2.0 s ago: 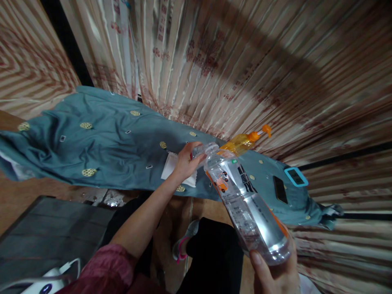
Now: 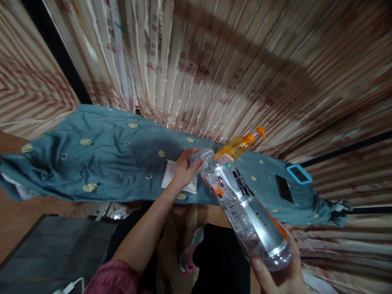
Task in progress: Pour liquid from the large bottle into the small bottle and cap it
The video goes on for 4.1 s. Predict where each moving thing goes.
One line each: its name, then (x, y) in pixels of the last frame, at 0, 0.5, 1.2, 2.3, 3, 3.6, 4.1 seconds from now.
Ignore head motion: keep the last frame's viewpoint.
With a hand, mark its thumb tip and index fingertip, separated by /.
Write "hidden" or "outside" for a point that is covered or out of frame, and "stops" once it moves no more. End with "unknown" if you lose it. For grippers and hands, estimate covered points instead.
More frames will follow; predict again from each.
large clear bottle with silver and orange label: (245, 209) (244, 210) (244, 210) (240, 207) (237, 206) (240, 207) (241, 208)
right hand: (252, 246)/(278, 223) (251, 247)/(278, 224) (252, 245)/(278, 224) (247, 248)/(276, 225) (244, 251)/(273, 227) (246, 249)/(273, 226) (246, 249)/(274, 226)

